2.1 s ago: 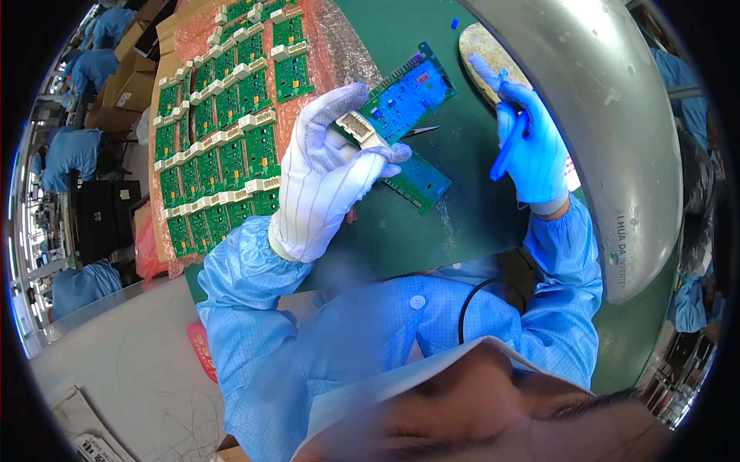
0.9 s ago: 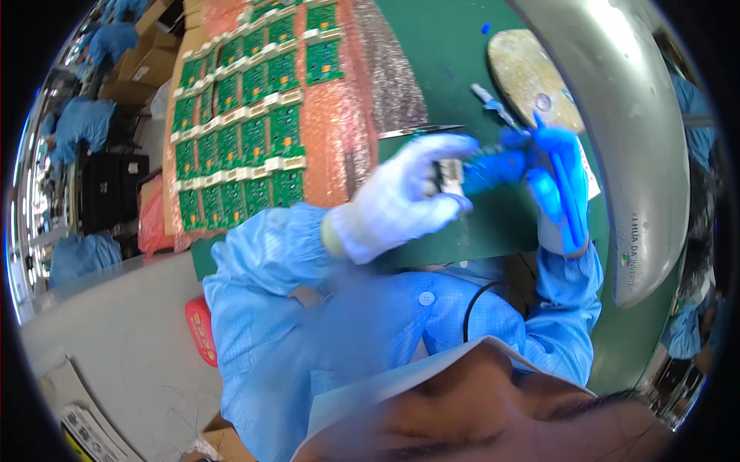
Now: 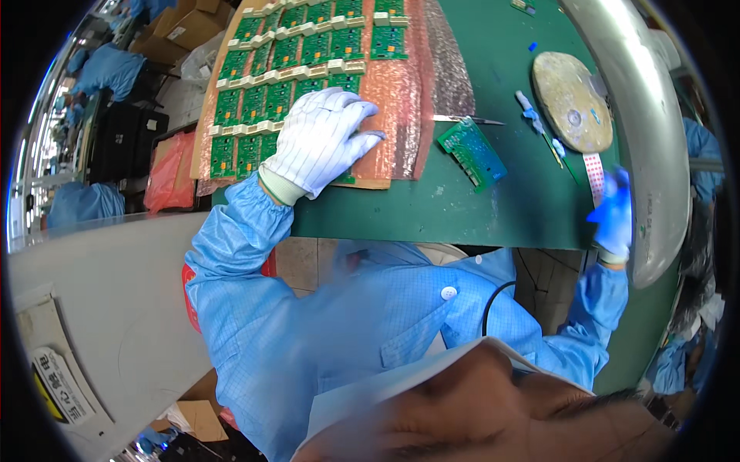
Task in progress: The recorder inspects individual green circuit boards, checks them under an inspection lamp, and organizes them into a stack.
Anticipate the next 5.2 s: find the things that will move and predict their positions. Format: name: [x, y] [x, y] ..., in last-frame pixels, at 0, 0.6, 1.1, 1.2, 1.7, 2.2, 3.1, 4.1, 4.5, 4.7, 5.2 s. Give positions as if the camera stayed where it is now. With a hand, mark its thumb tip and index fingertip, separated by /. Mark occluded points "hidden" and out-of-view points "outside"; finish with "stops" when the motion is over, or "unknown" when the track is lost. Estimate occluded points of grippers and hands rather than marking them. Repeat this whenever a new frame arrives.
green circuit board with white connector: [472, 152] [485, 112] [472, 90] [476, 93] [480, 104] [477, 105] [478, 104] [508, 78] [503, 78] [503, 84] [489, 94]
blue marker pen: [613, 202] [522, 153] [560, 132] [560, 135] [560, 143] [560, 146] [561, 146] [532, 139] [568, 201] [558, 198] [553, 167]
small brush with wrapped handle: [533, 117] [533, 117] hidden hidden hidden hidden hidden [522, 110] [562, 126] [550, 131] [537, 116]
left hand: [377, 137]/[371, 111] [458, 124]/[444, 94] [428, 82]/[451, 79] [427, 81]/[451, 78] [431, 87]/[449, 78] unknown
right hand: [593, 180]/[594, 167] [496, 149]/[510, 124] [524, 111]/[545, 94] [533, 111]/[540, 95] [531, 122]/[538, 106] [528, 126]/[536, 104] [528, 125]/[536, 106] [538, 128]/[538, 114] [592, 157]/[593, 140] [580, 158]/[576, 142] [540, 147]/[543, 125]

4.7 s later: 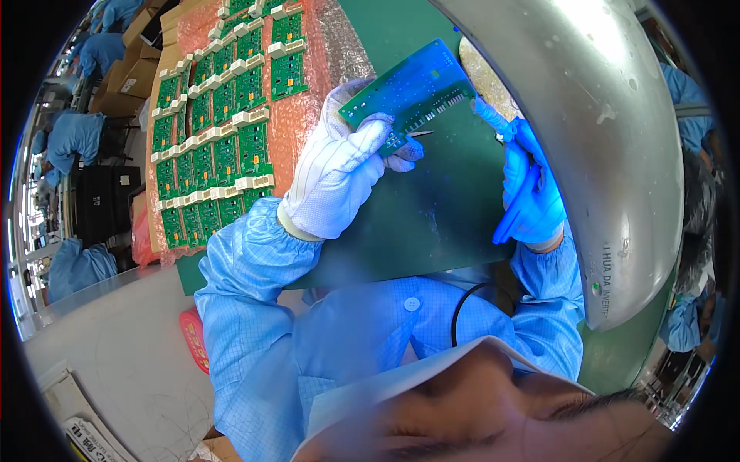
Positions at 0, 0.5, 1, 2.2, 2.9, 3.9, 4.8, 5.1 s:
green circuit board with white connector: [407, 94] [392, 111] [393, 114] [390, 112] [398, 115] stops
blue marker pen: [519, 199] [493, 182] [481, 188] [503, 184] [468, 202] [465, 196] [493, 180] [471, 194]
small brush with wrapped handle: [497, 122] [459, 122] [462, 119] [485, 121] [440, 151] [436, 148] [468, 124] [445, 142]
left hand: [379, 119]/[379, 79] [373, 147]/[374, 111] [373, 149]/[378, 115] [376, 161]/[380, 117] [379, 151]/[379, 122] [380, 147]/[381, 123] [377, 147]/[389, 120] [386, 160]/[384, 117]
right hand: [540, 146]/[533, 128] [474, 157]/[468, 133] [465, 145]/[462, 141] [480, 145]/[487, 122] [455, 156]/[466, 175] [454, 154]/[454, 148] [453, 153]/[459, 155] [445, 168]/[469, 184]

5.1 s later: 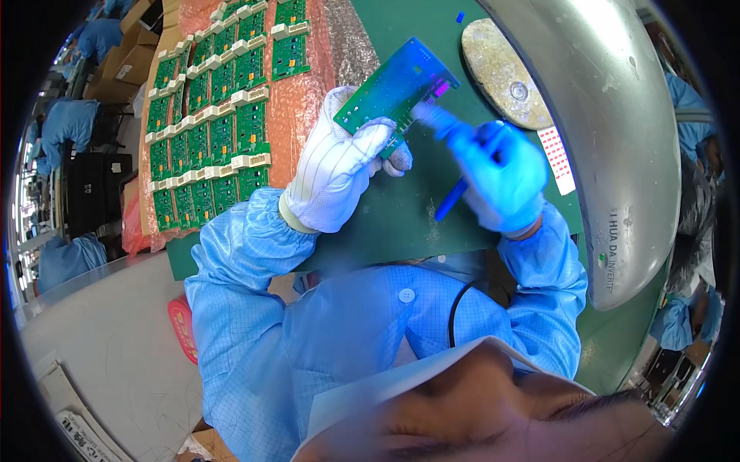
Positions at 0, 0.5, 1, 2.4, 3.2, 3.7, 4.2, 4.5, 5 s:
green circuit board with white connector: [395, 94] [395, 92] [392, 91] [390, 86] [391, 90] [389, 89] [389, 90] [384, 86] [345, 58]
blue marker pen: [468, 176] [460, 185] [490, 163] [503, 146] [475, 140] [492, 133] [494, 136] [490, 132] [375, 138]
small brush with wrapped handle: [443, 124] [428, 138] [472, 100] [492, 73] [462, 105] [469, 79] [469, 80] [464, 83] [450, 81]
metal tweezers: [417, 116] [417, 116] [417, 116] [417, 116] [417, 116] [417, 116] [417, 116] [417, 116] [426, 92]
left hand: [385, 137]/[383, 97] [380, 128]/[384, 104] [371, 121]/[376, 92] [365, 112]/[365, 78] [358, 113]/[366, 81] [368, 131]/[368, 98] [361, 112]/[366, 88] [347, 107]/[359, 79] [324, 110]/[315, 78]
right hand: [443, 148]/[466, 166] [442, 154]/[460, 162] [467, 120]/[469, 121] [489, 110]/[499, 85] [474, 115]/[470, 101] [496, 117]/[491, 102] [496, 124]/[490, 108] [482, 113]/[484, 91] [371, 127]/[375, 120]

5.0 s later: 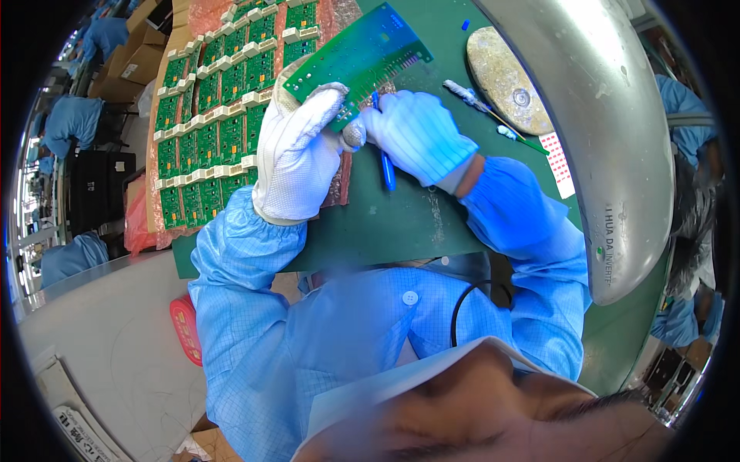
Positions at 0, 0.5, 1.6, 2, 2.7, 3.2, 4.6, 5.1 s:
green circuit board with white connector: [357, 64] [360, 67] [387, 84] [388, 86] [384, 80] [389, 84] [414, 120] [398, 146]
blue marker pen: [383, 142] [476, 119] [458, 154] [456, 153] [462, 151] [465, 151] [495, 171] [495, 100]
metal tweezers: [435, 99] [445, 79] [437, 102] [435, 102] [439, 107] [435, 103] hidden [471, 147]
left hand: [336, 113]/[328, 82] [346, 112]/[339, 77] [367, 110]/[354, 80] [370, 110]/[357, 82] [365, 106]/[356, 80] [367, 108]/[360, 81] [401, 143]/[400, 100] [389, 147]/[398, 118]
right hand: [379, 131]/[383, 124] [443, 116]/[431, 95] [445, 135]/[433, 101] [453, 133]/[435, 96] [441, 117]/[437, 93] [442, 117]/[438, 93] [448, 159]/[439, 143] [513, 113]/[489, 91]

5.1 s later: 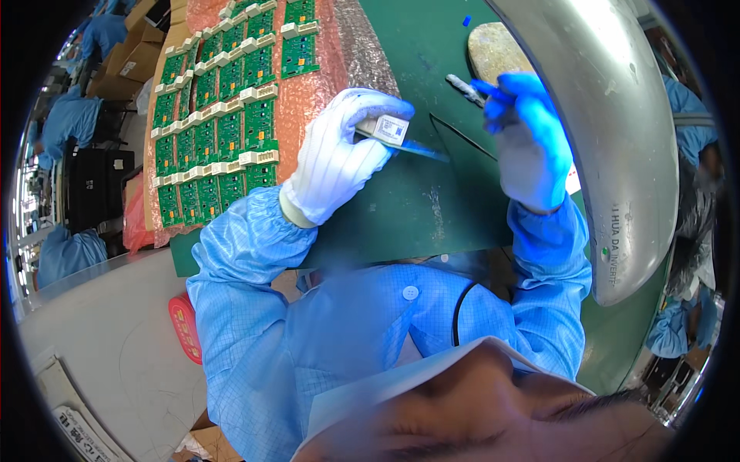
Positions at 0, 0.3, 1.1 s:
green circuit board with white connector: [400, 141] [439, 203] [424, 122]
blue marker pen: [499, 96] [520, 73] [500, 49]
left hand: [391, 142]/[401, 113] [433, 187]/[449, 170] [406, 129]/[435, 100]
right hand: [518, 110]/[494, 86] [537, 87]/[514, 77] [522, 75]/[497, 63]

